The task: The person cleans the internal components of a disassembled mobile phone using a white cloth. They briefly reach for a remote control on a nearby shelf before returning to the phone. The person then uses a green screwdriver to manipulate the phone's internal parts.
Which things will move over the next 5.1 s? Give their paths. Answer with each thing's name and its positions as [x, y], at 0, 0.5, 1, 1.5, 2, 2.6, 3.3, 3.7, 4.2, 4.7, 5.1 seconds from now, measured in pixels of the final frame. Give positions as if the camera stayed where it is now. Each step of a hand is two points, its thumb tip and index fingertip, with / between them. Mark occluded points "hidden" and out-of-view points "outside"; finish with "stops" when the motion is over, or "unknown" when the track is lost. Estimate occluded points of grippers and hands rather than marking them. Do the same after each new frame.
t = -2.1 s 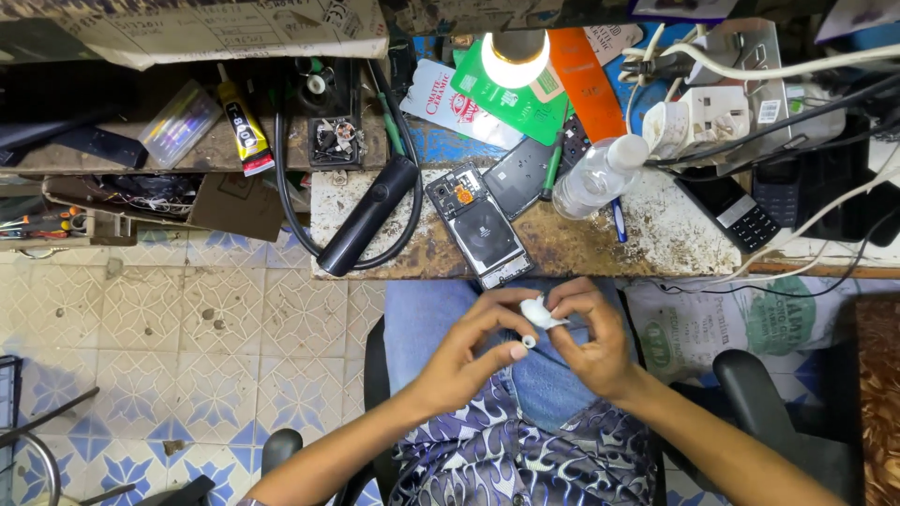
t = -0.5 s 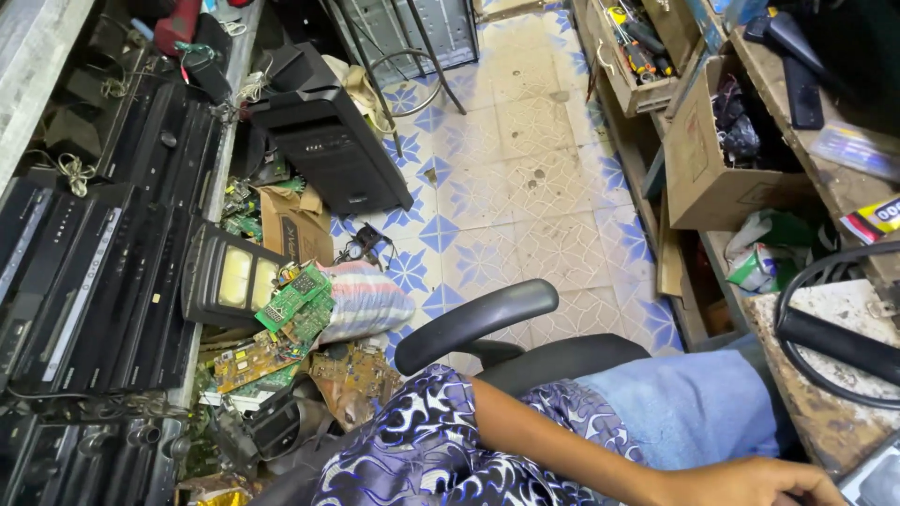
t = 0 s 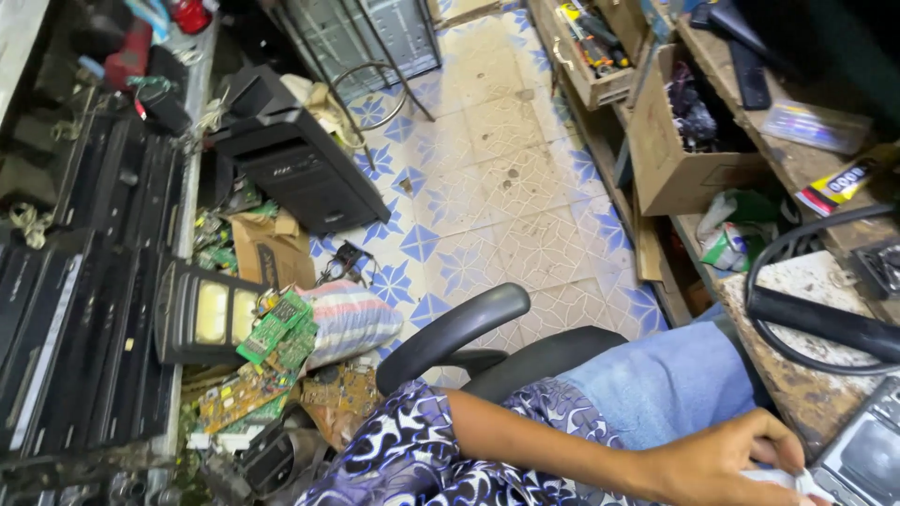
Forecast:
white glue tube: [780, 484] [756, 467] [899, 479] outside outside outside outside [871, 482] [846, 479] [839, 471] [839, 472]
left hand: [793, 495]/[797, 458] [803, 438]/[815, 444] outside outside outside outside outside [864, 499]/outside [863, 498]/outside [853, 489]/[877, 482] [877, 495]/[885, 489]

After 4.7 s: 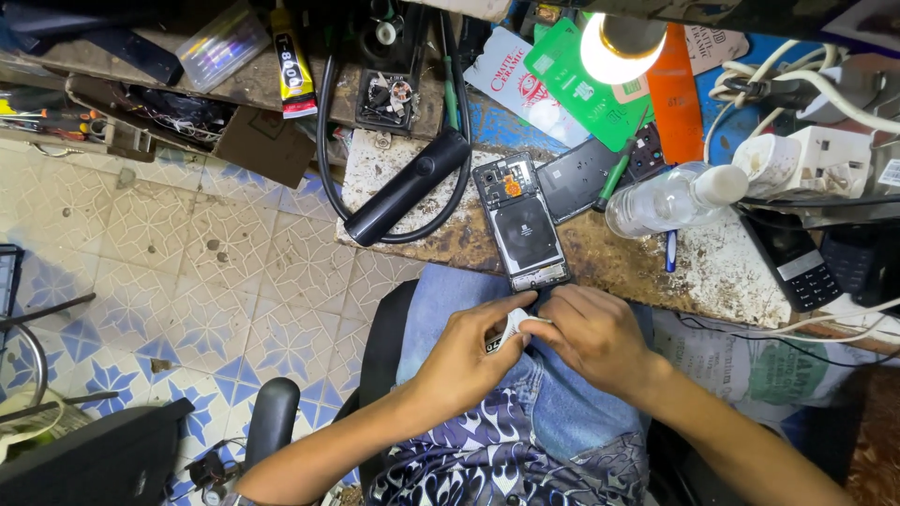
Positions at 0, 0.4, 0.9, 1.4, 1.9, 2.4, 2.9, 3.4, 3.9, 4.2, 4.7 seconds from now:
opened smartphone without back cover: [520, 221] [520, 221] [520, 221] [520, 221] [520, 221] [520, 221] [519, 223] [511, 247] [554, 324] [492, 376] [487, 398]
white glue tube: [509, 329] [510, 329] [511, 320] [511, 330] [508, 322] [514, 320] [734, 256] [696, 251] stops
small white tube cap: hidden hidden hidden hidden hidden hidden [753, 314] [694, 289] stops
left hand: [524, 334]/[535, 292] [532, 326]/[539, 295] [532, 330]/[540, 297] [527, 332]/[533, 288] [520, 327]/[526, 283] [540, 336]/[534, 276] [517, 277]/[537, 302] [525, 316]/[537, 323] [545, 408]/[538, 405] [508, 360]/[532, 320] [506, 388]/[546, 391]
right hand: [522, 326]/[552, 327] [526, 327]/[548, 327] [531, 324]/[545, 325] [526, 324]/[555, 335] [523, 325]/[530, 314] [541, 314]/[551, 311] [747, 314]/[764, 305] [721, 321]/[725, 278] [578, 330]/[589, 281] [508, 375]/[512, 340] [517, 359]/[515, 349]

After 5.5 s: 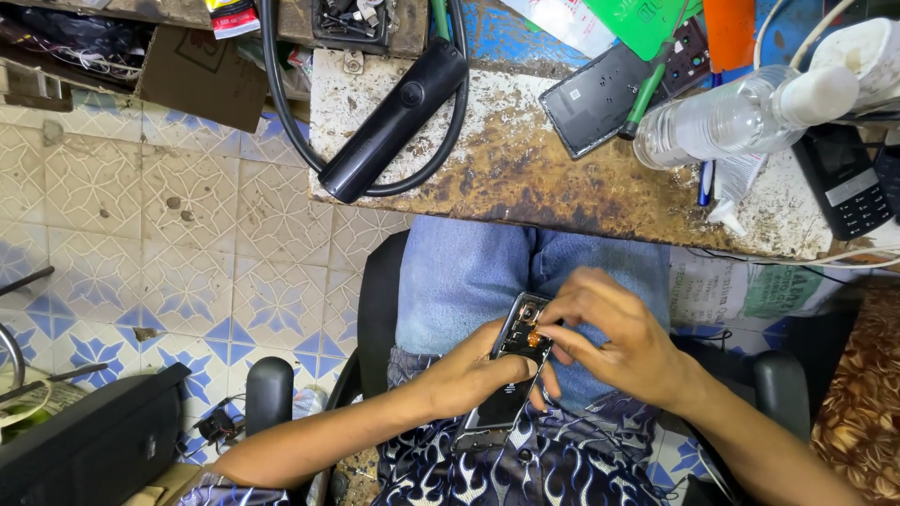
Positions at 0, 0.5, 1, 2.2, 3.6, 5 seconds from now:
opened smartphone without back cover: [506, 371] [515, 357] [520, 349] [518, 363] [465, 305] [507, 282]
left hand: [534, 366]/[570, 359] [527, 366]/[544, 368] [535, 360]/[550, 365] [531, 364]/[574, 348] [434, 264]/[472, 223] [478, 270]/[480, 255]
right hand: [542, 336]/[542, 320] [537, 328]/[519, 304] [538, 325]/[526, 316] [578, 330]/[543, 275] [479, 413]/[498, 332] [569, 306]/[522, 291]

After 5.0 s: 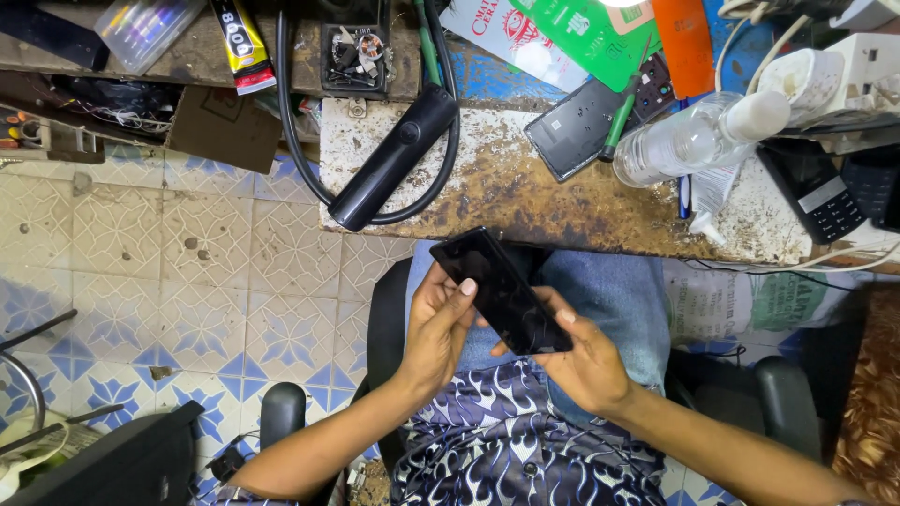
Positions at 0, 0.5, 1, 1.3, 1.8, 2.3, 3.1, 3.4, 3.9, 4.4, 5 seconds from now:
opened smartphone without back cover: [501, 292] [519, 307] [521, 303] [522, 302] [510, 289] [512, 293] [511, 292] [512, 293] [500, 287] [502, 289] [484, 300]
left hand: [473, 283]/[475, 269] [501, 297]/[503, 286] [484, 288]/[514, 274] [480, 289]/[518, 274] [475, 276]/[495, 258] [501, 299]/[498, 255] [486, 296]/[496, 257] [486, 297]/[496, 258] [461, 295]/[475, 254] [462, 306]/[479, 258] [482, 327]/[478, 240]
right hand: [559, 312]/[515, 301] [554, 292]/[505, 291] [562, 285]/[501, 297] [561, 284]/[501, 296] [514, 343]/[500, 286] [509, 338]/[502, 294] [501, 343]/[502, 292] [493, 347]/[497, 292] [508, 349]/[495, 297] [504, 352]/[500, 309] [503, 354]/[506, 290]

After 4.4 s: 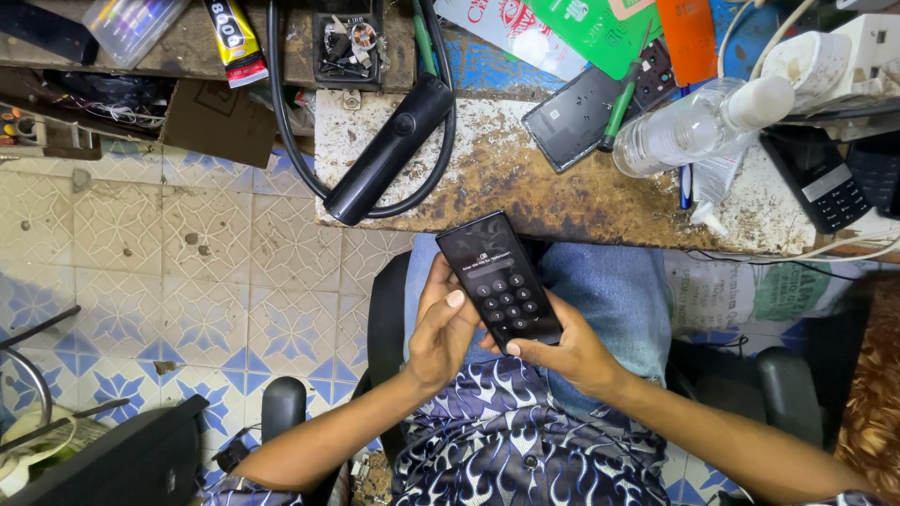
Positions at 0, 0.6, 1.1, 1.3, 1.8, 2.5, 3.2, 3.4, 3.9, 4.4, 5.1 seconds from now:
opened smartphone without back cover: [499, 284] [481, 295] [453, 293] [458, 296] [463, 299] [476, 297] [475, 296] [475, 295] [474, 297] [468, 295] [495, 305]
left hand: [458, 301]/[475, 253] [477, 323]/[474, 235] [428, 272]/[479, 232] [436, 273]/[495, 245] [447, 275]/[499, 251] [499, 300]/[511, 253] [499, 298]/[513, 254] [499, 298]/[513, 254] [475, 280]/[505, 250] [465, 267]/[497, 243] [508, 279]/[540, 271]
right hand: [501, 346]/[497, 304] [501, 348]/[503, 284] [509, 357]/[513, 297] [511, 338]/[505, 331] [507, 337]/[503, 338] [511, 332]/[504, 325] [510, 333]/[505, 325] [511, 332]/[504, 325] [509, 334]/[505, 334] [589, 263]/[600, 243] [666, 137]/[818, 45]

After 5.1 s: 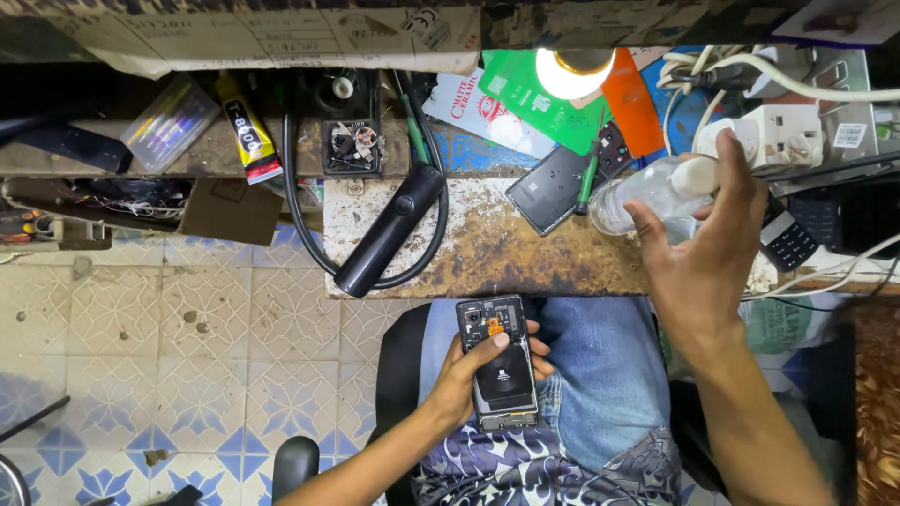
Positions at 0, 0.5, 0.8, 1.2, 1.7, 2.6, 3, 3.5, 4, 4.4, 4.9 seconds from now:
opened smartphone without back cover: [498, 363] [500, 363] [495, 361] [496, 358] [499, 360] [491, 354] [486, 348] [481, 338] stops
clear plastic bottle with white cap: [651, 197] [496, 191] [482, 147] stops
dark gray phone back cover: [562, 180] [562, 180] [562, 180] [562, 180] [566, 178] [548, 227] [543, 235] stops
green screwdriver: [588, 180] [588, 180] [588, 180] [588, 180] [588, 180] [588, 180] [588, 180] [568, 214] [560, 202] stops
left hand: [507, 337]/[535, 327] [511, 339]/[538, 332] [505, 336]/[535, 329] [504, 334]/[533, 326] [506, 333]/[534, 326] [495, 330]/[524, 319] [483, 330]/[519, 311] [475, 323]/[512, 295] stops
right hand: [627, 205]/[728, 134] [477, 216]/[526, 135] [452, 172]/[502, 96] [510, 199]/[530, 152] [539, 228]/[557, 227] [521, 288]/[525, 282] [536, 282]/[534, 268] [569, 246]/[580, 216] [572, 241]/[562, 237] [566, 236]/[562, 238] [565, 230]/[569, 229]

